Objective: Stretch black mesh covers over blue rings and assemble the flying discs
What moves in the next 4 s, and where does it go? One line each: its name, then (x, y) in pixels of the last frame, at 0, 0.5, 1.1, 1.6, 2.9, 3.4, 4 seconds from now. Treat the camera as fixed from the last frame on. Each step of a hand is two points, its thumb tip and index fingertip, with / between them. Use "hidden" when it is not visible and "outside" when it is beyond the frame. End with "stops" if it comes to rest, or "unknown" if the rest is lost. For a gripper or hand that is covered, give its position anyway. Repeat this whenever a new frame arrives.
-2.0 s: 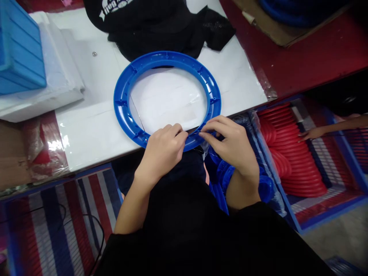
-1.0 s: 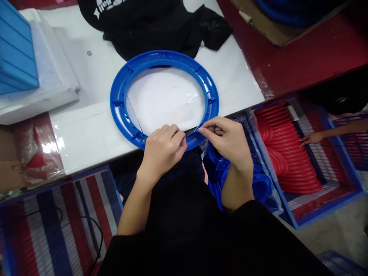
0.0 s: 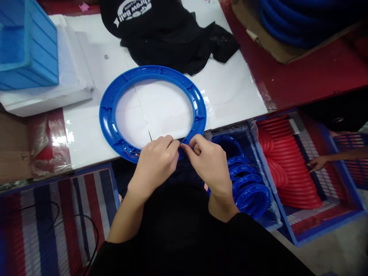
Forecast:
thin LED wire: (180, 145) (183, 140) (187, 136) (184, 142) (182, 143) (182, 144) (184, 141)
left hand: (175, 147)/(176, 148) (173, 146)/(176, 148) (178, 145)/(182, 143) (174, 150)/(178, 152) (173, 152)/(175, 156) (173, 152)/(175, 156) (173, 152)/(179, 150)
right hand: (183, 144)/(192, 151) (190, 134)/(193, 136) (189, 138)/(183, 136) (192, 140)/(188, 141) (189, 137)/(188, 140) (191, 136)/(189, 139) (188, 136)/(195, 137)

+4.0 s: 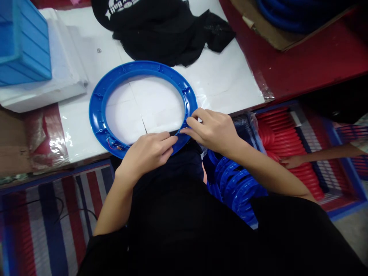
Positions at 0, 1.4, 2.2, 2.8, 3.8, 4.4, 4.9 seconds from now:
left hand: (168, 145)/(174, 143) (166, 146)/(177, 139) (165, 147)/(177, 139) (165, 142)/(171, 138) (169, 145)/(174, 145) (170, 146)/(178, 139) (172, 148)/(180, 138)
right hand: (182, 128)/(189, 129) (184, 129)/(191, 136) (187, 122)/(194, 125) (186, 123)/(190, 125) (187, 132)/(189, 136) (188, 124)/(190, 127) (187, 122)/(191, 126)

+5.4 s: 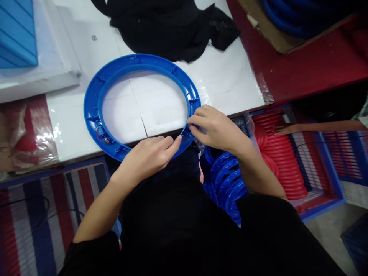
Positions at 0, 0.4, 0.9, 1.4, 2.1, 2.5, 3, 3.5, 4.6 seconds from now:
blue plastic ring: (143, 108) (143, 108) (143, 108) (144, 108) (146, 102) (147, 100) (144, 101) (143, 103) (143, 104)
thin LED wire: (184, 130) (181, 134) (179, 134) (181, 135) (178, 130) (178, 130) (176, 131) (178, 129) (179, 127)
left hand: (167, 147)/(180, 138) (169, 147)/(179, 139) (168, 144)/(174, 139) (171, 148)/(180, 139) (163, 142)/(171, 137) (170, 135)/(173, 136) (163, 137)/(166, 139) (172, 132)/(172, 136) (171, 135)/(171, 140)
right hand: (191, 126)/(190, 131) (182, 130)/(188, 133) (182, 130)/(190, 132) (184, 131)/(187, 132) (182, 130)/(188, 131) (180, 129)/(186, 133) (185, 128)/(184, 133) (185, 129)/(184, 135) (185, 120)/(192, 124)

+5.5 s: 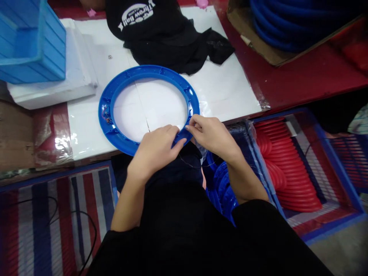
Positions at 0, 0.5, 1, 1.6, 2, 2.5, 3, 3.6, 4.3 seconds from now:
blue plastic ring: (149, 112) (147, 111) (145, 113) (145, 115) (144, 115) (146, 112) (144, 115) (144, 114) (138, 119)
thin LED wire: (182, 129) (189, 123) (179, 132) (188, 127) (184, 123) (182, 129) (181, 130) (182, 124) (180, 134)
left hand: (181, 138)/(178, 138) (177, 131)/(177, 135) (173, 142)/(171, 143) (177, 134)/(177, 139) (177, 134)/(178, 138) (177, 138)/(173, 143) (176, 135)/(174, 140) (175, 135)/(174, 141) (171, 141)/(173, 146)
right hand: (187, 127)/(191, 130) (192, 123)/(194, 126) (187, 128)/(188, 133) (191, 127)/(191, 130) (185, 120)/(188, 121) (187, 124)/(188, 130) (185, 129)/(185, 135) (185, 120)/(186, 126) (183, 134)/(183, 138)

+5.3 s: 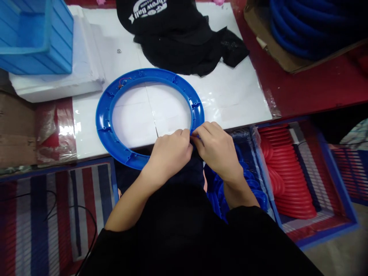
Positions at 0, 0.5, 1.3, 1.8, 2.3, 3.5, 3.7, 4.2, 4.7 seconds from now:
thin LED wire: (191, 136) (191, 136) (188, 135) (188, 134) (190, 135) (189, 131) (191, 127) (189, 133) (187, 131)
left hand: (184, 140)/(183, 141) (178, 145)/(180, 149) (178, 145)/(180, 149) (177, 146)/(180, 145) (178, 148)/(186, 137) (186, 149)/(184, 144) (187, 137)/(186, 135) (181, 140)/(182, 142) (175, 142)/(178, 147)
right hand: (193, 134)/(192, 140) (197, 132)/(197, 136) (192, 134)/(196, 137) (192, 132)/(191, 138) (192, 132)/(194, 137) (195, 126)/(194, 131) (195, 127)/(193, 130) (192, 134)/(191, 136) (191, 125)/(190, 129)

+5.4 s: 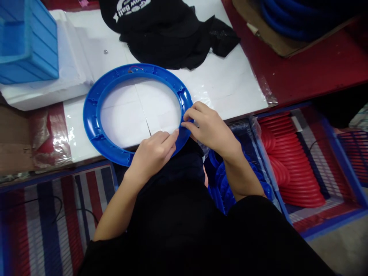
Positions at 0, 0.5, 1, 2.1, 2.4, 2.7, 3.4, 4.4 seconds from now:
blue plastic ring: (138, 116) (139, 116) (139, 114) (148, 102) (147, 103) stops
left hand: (171, 140)/(178, 132) (172, 140)/(179, 135) (171, 139)/(181, 131) (165, 139)/(171, 136) (170, 132)/(172, 135) (167, 133)/(170, 136) (167, 135)/(169, 138) (174, 131)/(174, 135)
right hand: (184, 123)/(184, 126) (184, 124)/(186, 125) (184, 124)/(188, 124) (180, 128)/(186, 130) (179, 131)/(183, 133) (188, 129)/(186, 133) (184, 123)/(188, 127) (189, 127)/(187, 130)

